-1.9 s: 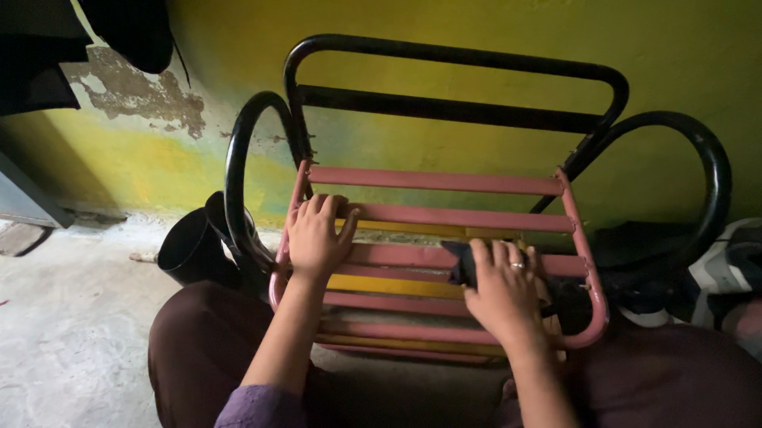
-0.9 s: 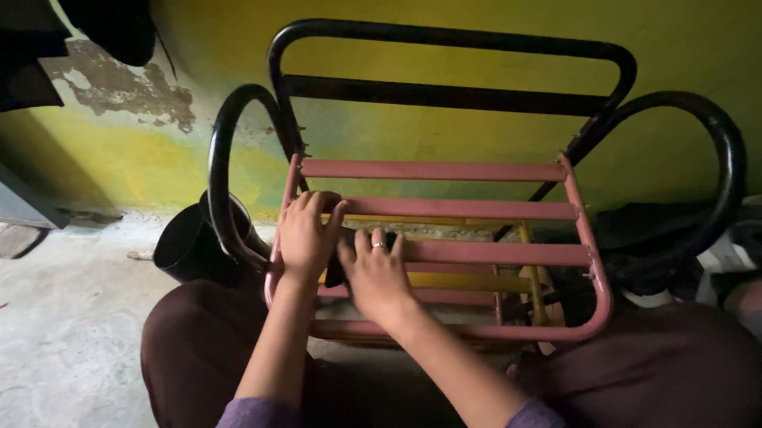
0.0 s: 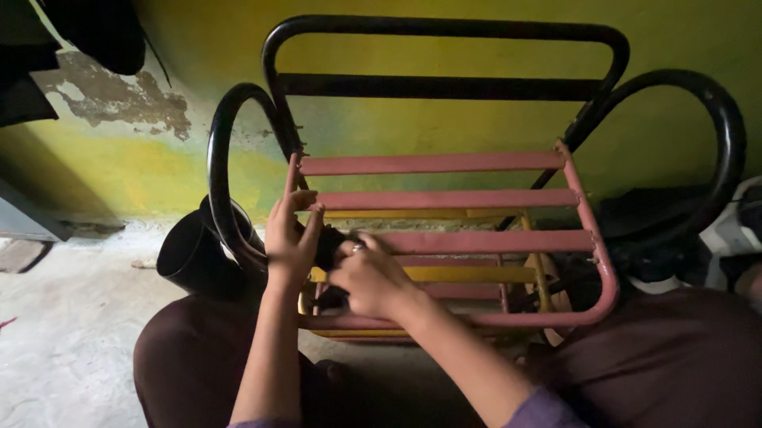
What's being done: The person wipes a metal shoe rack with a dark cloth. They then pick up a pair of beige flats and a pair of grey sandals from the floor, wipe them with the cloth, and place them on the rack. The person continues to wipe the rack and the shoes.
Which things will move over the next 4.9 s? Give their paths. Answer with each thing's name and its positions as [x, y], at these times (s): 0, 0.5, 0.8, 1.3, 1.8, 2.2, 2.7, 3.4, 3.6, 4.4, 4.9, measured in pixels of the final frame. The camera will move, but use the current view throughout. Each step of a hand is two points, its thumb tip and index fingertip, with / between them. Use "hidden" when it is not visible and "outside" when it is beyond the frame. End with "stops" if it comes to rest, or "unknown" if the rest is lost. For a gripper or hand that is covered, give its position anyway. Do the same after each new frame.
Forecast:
dark cloth: [332, 252] [449, 237] [505, 231] [444, 201] [398, 204] [463, 206] [518, 194] [390, 206] [419, 205] [538, 202] [692, 119]
left hand: [319, 207]/[310, 192] [348, 225]/[332, 205] [348, 224]/[337, 202] [350, 228]/[337, 202] [371, 202]/[364, 194] [374, 207]/[357, 196] stops
right hand: [351, 286]/[342, 289] [458, 247]/[455, 229] [512, 227]/[520, 221] [438, 210]/[448, 192] [402, 223]/[395, 196] [472, 218]/[468, 195] [514, 204]/[528, 187] [397, 228]/[389, 194] [418, 217]/[421, 198] [538, 222]/[549, 200] [702, 148]/[714, 104]

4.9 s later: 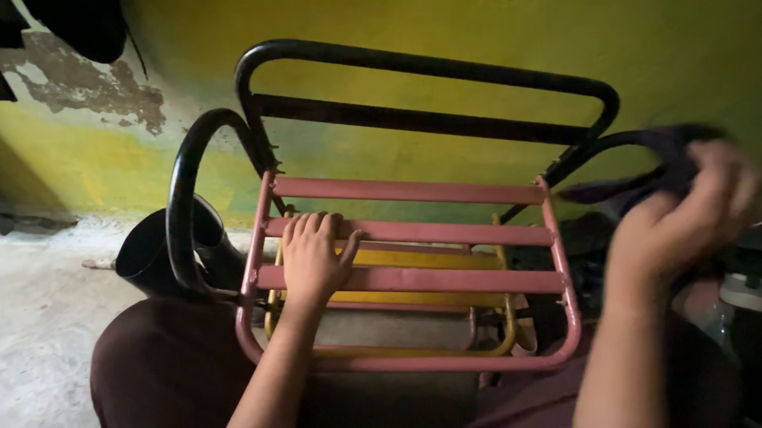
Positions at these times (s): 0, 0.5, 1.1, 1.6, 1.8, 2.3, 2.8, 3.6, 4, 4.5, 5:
dark cloth: [661, 170] [640, 188] [653, 235] [588, 278] [572, 281] [597, 289] [577, 270] [481, 221] [524, 240] [684, 369] [628, 413]
left hand: [356, 230]/[336, 220] [360, 232]/[338, 223] [359, 231]/[337, 221] [355, 233]/[334, 225] [355, 232]/[335, 224] [354, 232]/[334, 225] [359, 230]/[335, 228] [434, 205]/[426, 187] [472, 219]/[468, 199] [543, 333]/[538, 319] outside/[580, 401]
right hand: [668, 197]/[681, 158] [667, 188]/[708, 184] [667, 232]/[704, 231] [590, 277]/[628, 263] [581, 280]/[596, 270] [591, 310]/[641, 286] [597, 267]/[614, 256] [487, 201]/[480, 180] [513, 205]/[522, 188] [638, 329]/[640, 311] [620, 386]/[618, 364]

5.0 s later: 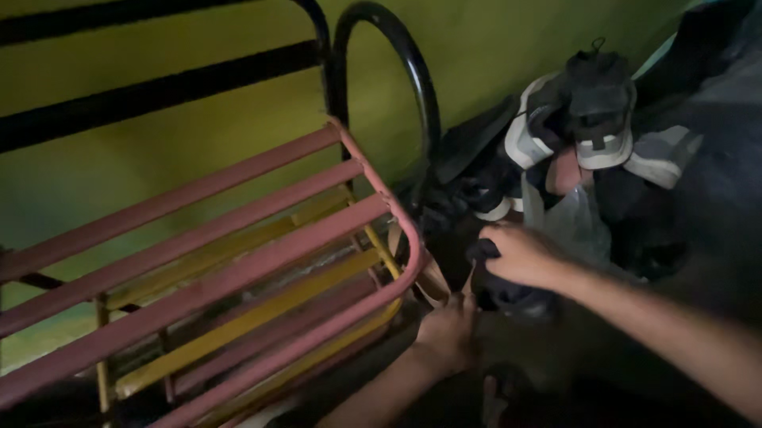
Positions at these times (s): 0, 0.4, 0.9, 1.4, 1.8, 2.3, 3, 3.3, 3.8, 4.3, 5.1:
dark cloth: [506, 285] [503, 297] [504, 283] [507, 277] [550, 207] [503, 274] [481, 280] [506, 258] [510, 259] [524, 244] [526, 213]
pair of beige flats: [446, 279] [456, 265] [452, 275] [451, 296] [463, 296] [411, 294] [275, 176] [307, 189] [310, 194] [318, 204] [318, 204]
left hand: [482, 345]/[469, 296] [474, 308]/[465, 273] [459, 310]/[445, 291] [475, 337]/[457, 314] [476, 264]/[461, 291] [400, 255]/[400, 292] [324, 205]/[286, 235] [384, 241]/[345, 241] [401, 246]/[346, 205] [502, 304]/[448, 243] [517, 250]/[502, 205]
right hand: [491, 264]/[484, 245] [502, 278]/[502, 252] [497, 270]/[501, 242] [501, 258]/[504, 234] [557, 189]/[562, 161] [489, 253]/[473, 211] [466, 274]/[451, 239] [499, 240]/[494, 210] [498, 243]/[487, 214] [525, 198]/[521, 178] [576, 200]/[563, 194]

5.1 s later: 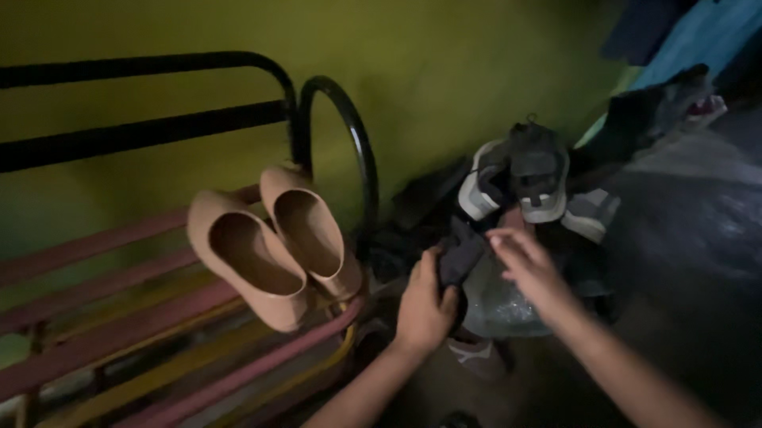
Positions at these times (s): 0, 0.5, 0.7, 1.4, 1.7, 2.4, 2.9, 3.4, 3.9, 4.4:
dark cloth: [458, 256] [446, 273] [434, 273] [449, 232] [458, 238] [447, 314] outside [69, 419] outside [169, 283]
dark grey lace-up sneaker: [536, 158] [536, 158] [536, 158] [526, 143] [525, 152] [533, 196] outside outside [60, 360] [18, 378]
clear plastic bag: [498, 303] [511, 285] [502, 307] outside stops
left hand: [452, 289]/[439, 248] [444, 280]/[427, 253] [437, 275]/[421, 253] [448, 246]/[436, 218] [456, 257]/[447, 224] [454, 324]/[445, 293] outside/[286, 392] outside/[10, 397] outside [44, 296]/[134, 268]
right hand: [502, 245]/[495, 241] [486, 240]/[494, 221] [500, 283]/[501, 262] [514, 171]/[524, 153] [512, 162]/[536, 129] [536, 242]/[585, 226] outside/[391, 427] unknown

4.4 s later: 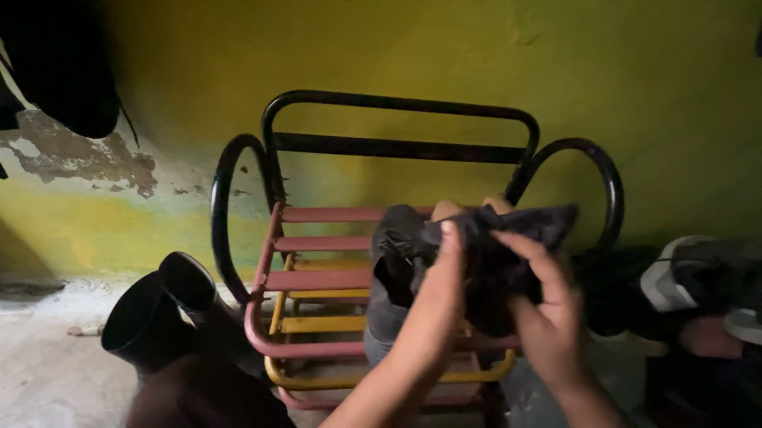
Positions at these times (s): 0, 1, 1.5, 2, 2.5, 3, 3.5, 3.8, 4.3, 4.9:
dark cloth: [500, 256] [546, 261] [444, 160] [370, 245] [339, 270] [413, 241] [486, 173] [436, 239] [465, 321] outside
dark grey lace-up sneaker: [395, 273] [399, 254] [395, 247] [398, 221] [406, 215] [383, 208] [397, 246] [353, 228] [372, 238] [537, 292]
left hand: [445, 234]/[463, 238] [387, 238]/[406, 232] [357, 239]/[412, 231] [303, 252]/[364, 233] [295, 246]/[362, 223] [311, 228]/[368, 207] [343, 232]/[375, 219] [340, 237]/[364, 223] [332, 240]/[355, 227] [442, 274]/[488, 274]
right hand: [510, 289]/[511, 235] [561, 271]/[572, 233] [408, 208]/[418, 169] [400, 213]/[398, 218] [386, 245]/[390, 240] [406, 245]/[410, 229] [507, 188]/[492, 188] [477, 215]/[456, 211] [474, 317]/[449, 308] outside/[699, 387]

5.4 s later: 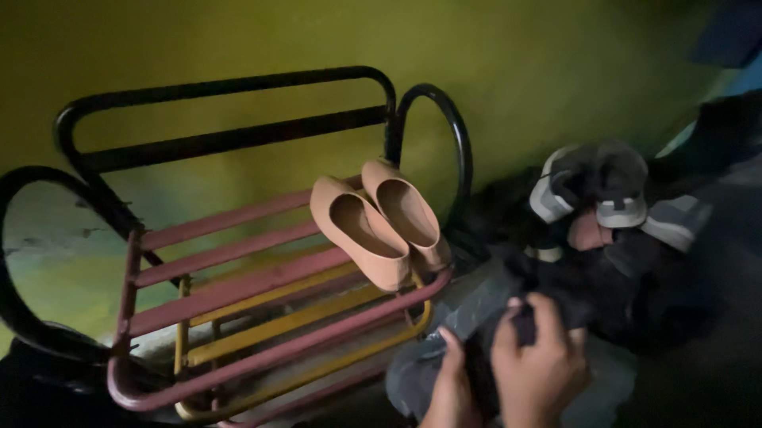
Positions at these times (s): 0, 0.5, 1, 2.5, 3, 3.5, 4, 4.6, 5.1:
dark cloth: [536, 319] [560, 299] [546, 286] [517, 303] [522, 263] [532, 299] [563, 243] [578, 227] [587, 232]
dark grey lace-up sneaker: [482, 369] [407, 358] [384, 286] [414, 304] hidden hidden hidden hidden hidden
left hand: [444, 331]/[494, 324] [357, 370]/[379, 358] [359, 269]/[372, 252] [418, 311]/[402, 272] [517, 311]/[487, 265] [526, 304]/[501, 245] [514, 240]/[503, 213] [495, 218]/[475, 191] [501, 221]/[486, 200]
right hand: [515, 305]/[535, 295] [551, 306]/[570, 294] [528, 296]/[546, 287] [505, 293]/[518, 290] [496, 239]/[509, 235] [511, 262]/[506, 266] [556, 219]/[557, 214] [575, 223]/[576, 220] [580, 224]/[585, 217]

